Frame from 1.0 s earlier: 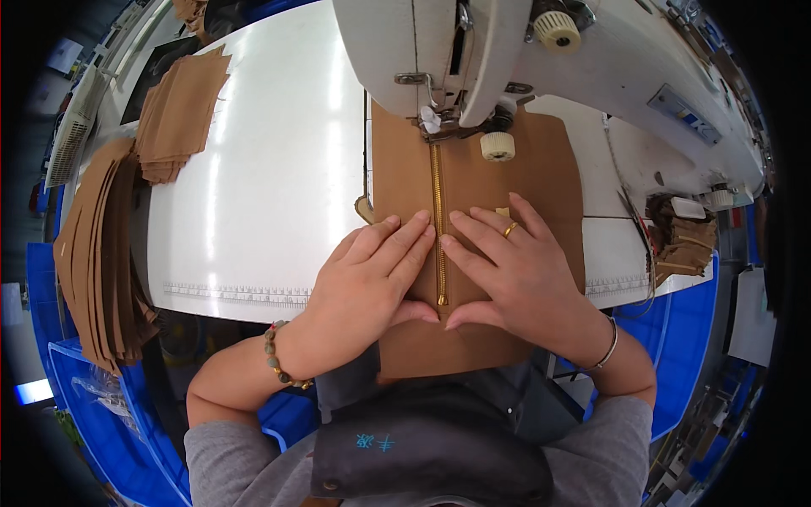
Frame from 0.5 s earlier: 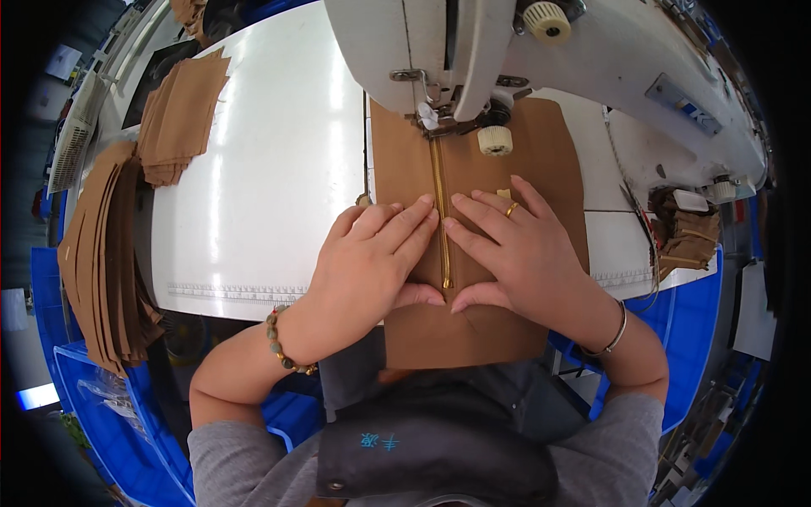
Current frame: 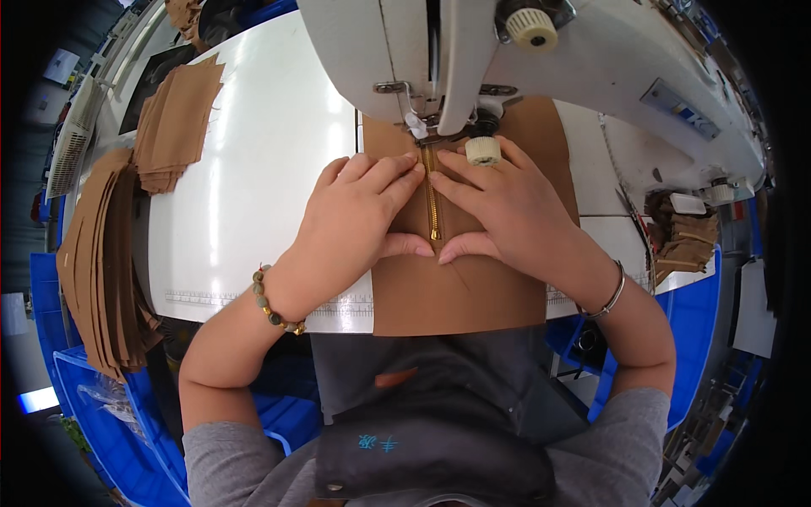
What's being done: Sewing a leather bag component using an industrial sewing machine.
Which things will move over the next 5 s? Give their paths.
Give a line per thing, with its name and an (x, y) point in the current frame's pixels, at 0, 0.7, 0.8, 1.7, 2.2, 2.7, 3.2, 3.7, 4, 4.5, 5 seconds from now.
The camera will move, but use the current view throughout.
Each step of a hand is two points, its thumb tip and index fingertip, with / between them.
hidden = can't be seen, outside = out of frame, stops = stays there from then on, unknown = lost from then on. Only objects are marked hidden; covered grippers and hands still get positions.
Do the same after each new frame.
brown leather panel with gold zipper: (464, 200) (463, 190) (463, 191) (462, 162) (460, 144) (456, 141) (455, 138) (454, 126) stops
left hand: (419, 253)/(416, 166) (416, 251)/(410, 193) (417, 254)/(411, 198) (418, 216)/(420, 165) (420, 199)/(418, 160) (423, 214)/(417, 166) (423, 226)/(419, 170) (422, 209)/(420, 161) (424, 207)/(420, 158) (426, 207)/(419, 157) (433, 206)/(422, 155)
right hand: (445, 256)/(441, 177) (448, 258)/(443, 203) (447, 261)/(440, 205) (449, 221)/(446, 171) (447, 207)/(433, 149) (468, 184)/(453, 159) (443, 225)/(438, 171) (443, 209)/(436, 154) (443, 205)/(435, 153) (450, 200)/(439, 153) (606, 168)/(603, 159)

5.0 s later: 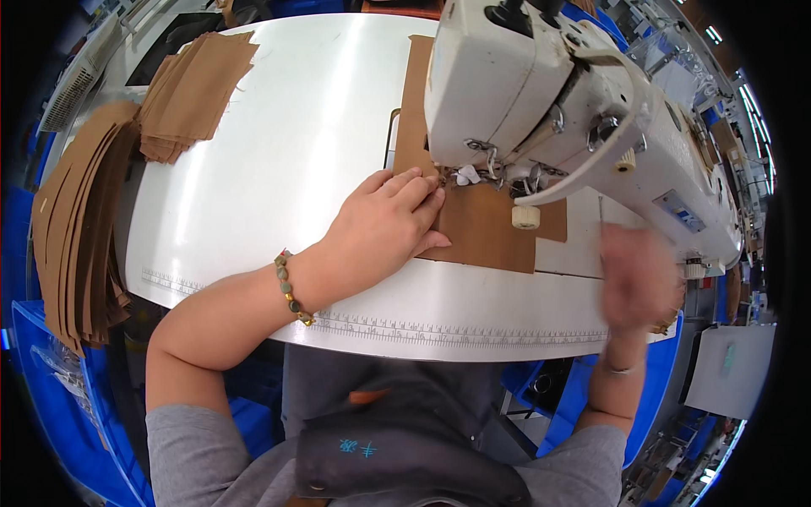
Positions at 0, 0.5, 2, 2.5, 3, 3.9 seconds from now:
brown leather panel with gold zipper: (479, 172) (476, 172) (463, 177) (484, 248) (487, 247) (485, 240)
left hand: (439, 242)/(440, 192) (439, 245)/(441, 194) (506, 277)/(510, 223) (412, 315)/(426, 272) (426, 284)/(431, 210) (428, 271)/(432, 197)
right hand: (602, 239)/(601, 231) (727, 266)/(725, 260) (734, 285)/(733, 269) (477, 261)/(488, 232) (449, 265)/(464, 220) (448, 251)/(465, 208)

